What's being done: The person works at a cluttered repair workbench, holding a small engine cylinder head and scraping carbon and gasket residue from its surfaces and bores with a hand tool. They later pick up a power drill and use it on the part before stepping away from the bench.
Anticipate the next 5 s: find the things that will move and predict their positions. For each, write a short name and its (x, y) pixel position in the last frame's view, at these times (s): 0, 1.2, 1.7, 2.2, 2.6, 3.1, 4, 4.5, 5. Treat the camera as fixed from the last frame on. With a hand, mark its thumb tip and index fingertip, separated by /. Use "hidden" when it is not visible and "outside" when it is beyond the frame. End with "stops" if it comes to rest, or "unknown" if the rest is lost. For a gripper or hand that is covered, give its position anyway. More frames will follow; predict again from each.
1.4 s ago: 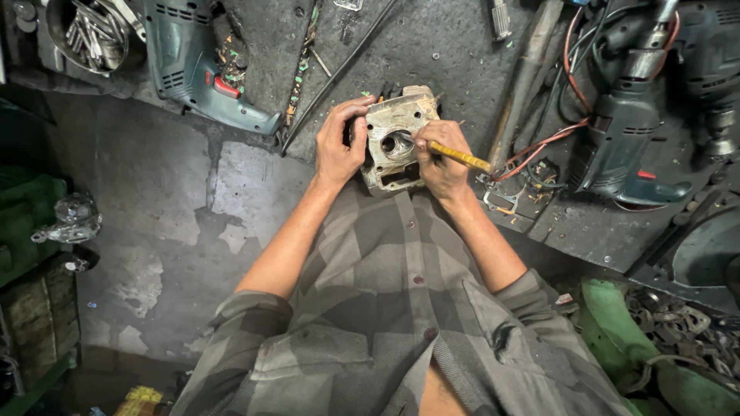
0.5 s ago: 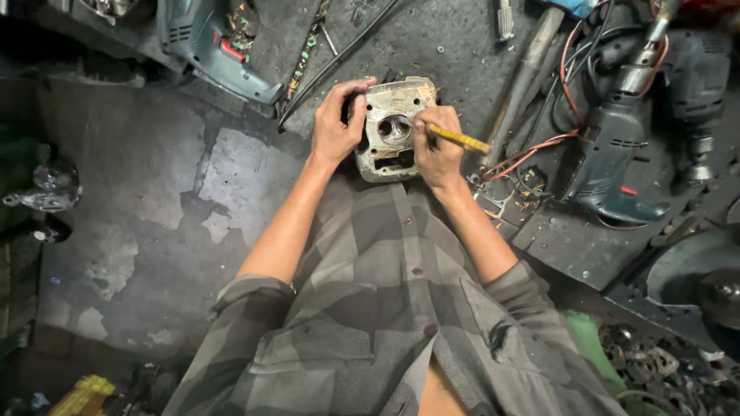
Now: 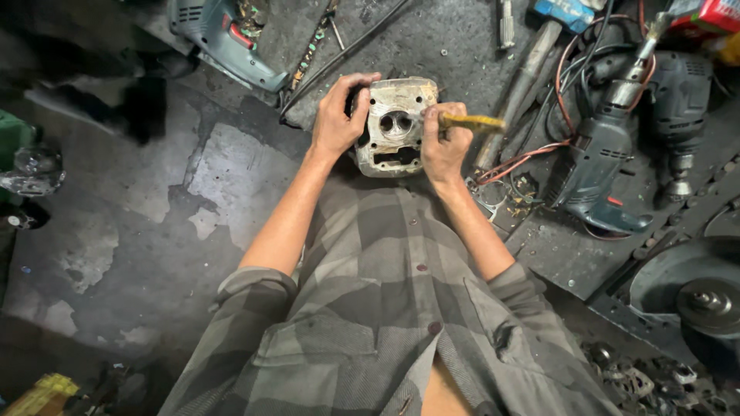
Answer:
yellow-handled scraper: (462, 120) (434, 75) (439, 95) (463, 157) (453, 161) (456, 148) (427, 179) (428, 185) (499, 181)
left hand: (365, 89)/(367, 79) (366, 90)/(369, 81) (366, 90)/(369, 81) (366, 89)/(368, 80) (366, 89)/(368, 78) (366, 89)/(368, 79) (366, 89)/(367, 82) (366, 86)/(369, 79) (408, 83)/(404, 56)
right hand: (432, 110)/(429, 118) (411, 104)/(419, 105) (421, 105)/(421, 104) (431, 135)/(435, 130) (423, 137)/(429, 135) (422, 136)/(434, 135) (412, 143)/(417, 148) (414, 140)/(422, 149) (474, 151)/(482, 158)

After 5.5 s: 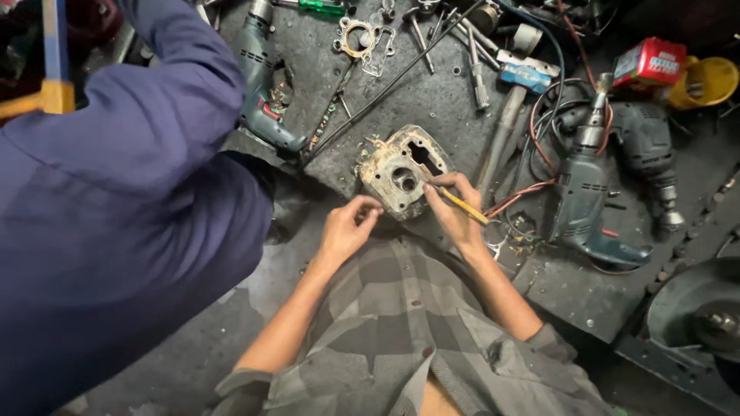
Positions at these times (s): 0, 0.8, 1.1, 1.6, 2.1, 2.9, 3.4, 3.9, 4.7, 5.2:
yellow-handled scraper: (458, 202) (432, 213) (420, 217) (423, 218) (443, 201) (445, 194) (436, 189) (452, 210) (433, 207) (448, 199)
left hand: (378, 215)/(376, 204) (389, 211)/(376, 147) stops
right hand: (430, 187)/(436, 183) (415, 191)/(423, 192) (405, 192)/(412, 192) (406, 200)/(412, 199) (416, 196)/(416, 188) (416, 184)/(419, 180) (416, 184)/(421, 179) (429, 194)/(430, 187) (414, 193)/(418, 190) (422, 187)/(427, 185)

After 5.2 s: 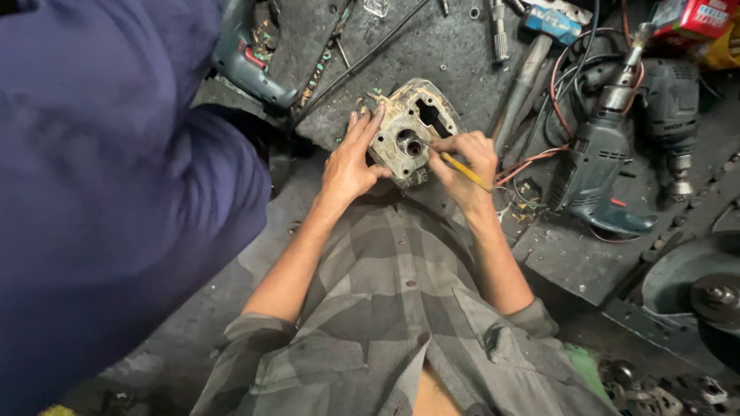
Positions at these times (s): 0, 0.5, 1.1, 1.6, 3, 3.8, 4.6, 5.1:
small metal engine cylinder head: (413, 131) (414, 131) (415, 134) (414, 136) (409, 138) (418, 145) (419, 140) (409, 128)
yellow-handled scraper: (459, 168) (463, 173) (494, 154) hidden hidden hidden hidden hidden
green-handled screwdriver: hidden hidden hidden outside outside (532, 161) (441, 195) (450, 114)
left hand: (389, 177)/(381, 105) (390, 178)/(381, 105) (390, 178)/(381, 105) (390, 177)/(381, 105) outside (416, 147)/(446, 106) (395, 107)/(404, 76) (391, 198)/(404, 186)
right hand: (430, 153)/(436, 151) (429, 161)/(434, 158) (459, 143)/(464, 135) outside (467, 135)/(472, 122) (522, 136)/(548, 124) (437, 163)/(435, 165) (430, 105)/(434, 108)

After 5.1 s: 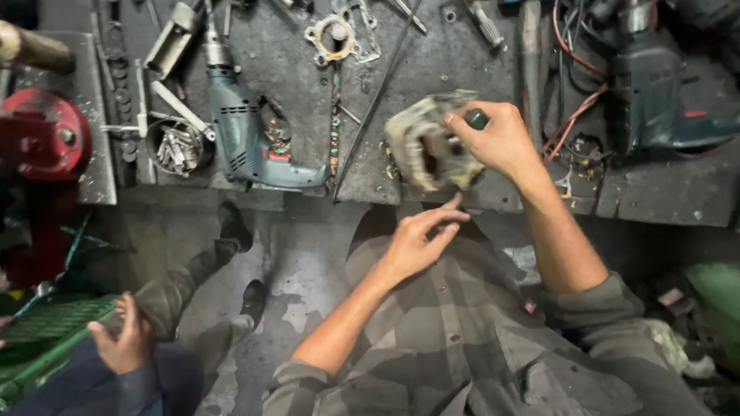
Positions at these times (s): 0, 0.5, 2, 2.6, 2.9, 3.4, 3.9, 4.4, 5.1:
small metal engine cylinder head: (434, 143) (443, 146) (453, 150) (445, 138) stops
green-handled screwdriver: (475, 120) (518, 150) (497, 152) (501, 165) (500, 195) (473, 204) (464, 186) (449, 191) (494, 172)
left hand: (457, 223)/(464, 207) (431, 135)/(441, 119) (435, 116)/(436, 100) (438, 107)/(429, 106) (436, 108)/(428, 107) (434, 108)/(428, 104) (435, 108)/(430, 103) (434, 108)/(429, 101) (428, 105)/(430, 100)
right hand: (451, 121)/(455, 120) (576, 152)/(544, 169) (507, 185)/(507, 191) (522, 199)/(523, 203) (531, 237)/(522, 238) (470, 245)/(475, 247) (442, 222)/(446, 223) (414, 222)/(425, 228) (497, 190)/(504, 197)

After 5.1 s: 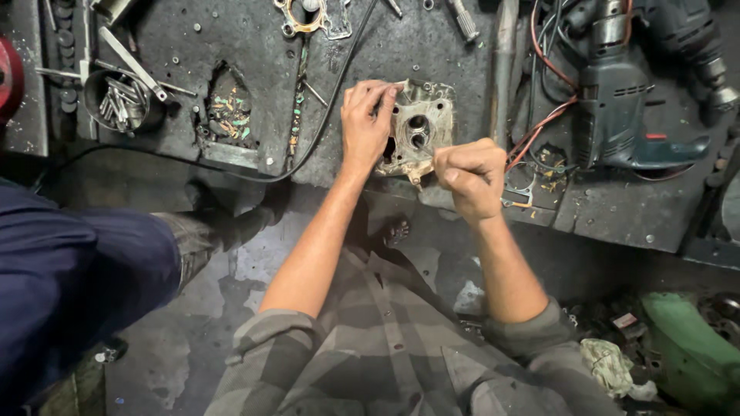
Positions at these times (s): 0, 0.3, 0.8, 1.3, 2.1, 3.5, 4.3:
green-handled screwdriver: (443, 165) (437, 187) (437, 184) (460, 147) (465, 163) (456, 169) (431, 191)
right hand: (444, 184)/(453, 193) (439, 236)/(451, 238) (447, 223)/(460, 233) (452, 163)/(461, 172) (508, 192)/(506, 199) (484, 187)/(487, 194) (436, 214)/(439, 219)

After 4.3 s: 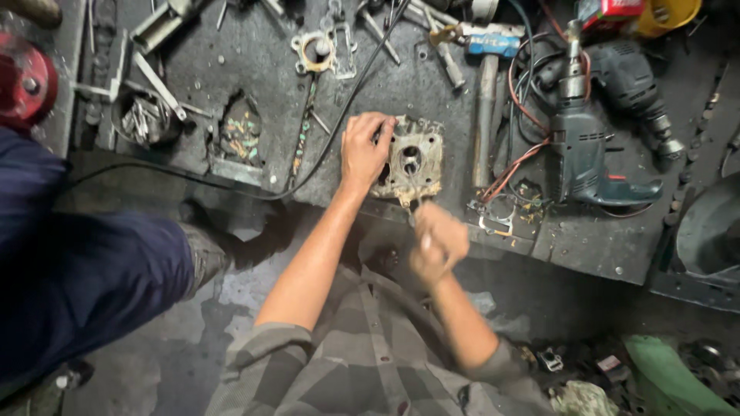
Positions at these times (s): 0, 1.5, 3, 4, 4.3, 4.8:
small metal engine cylinder head: (408, 158) (407, 158) (404, 146) (365, 167) (382, 165) (387, 164)
green-handled screwdriver: (420, 209) (440, 183) (430, 253) (409, 133) (483, 141) (511, 141)
left hand: (392, 123)/(390, 122) (392, 124)/(390, 123) (397, 125)/(391, 126) (362, 199)/(344, 190) (378, 211)/(354, 186) (388, 192)/(342, 174)
right hand: (424, 229)/(427, 235) (466, 177)/(467, 191) (412, 212)/(409, 212) (393, 139)/(395, 131) (481, 88)/(468, 87) (560, 145)/(545, 116)

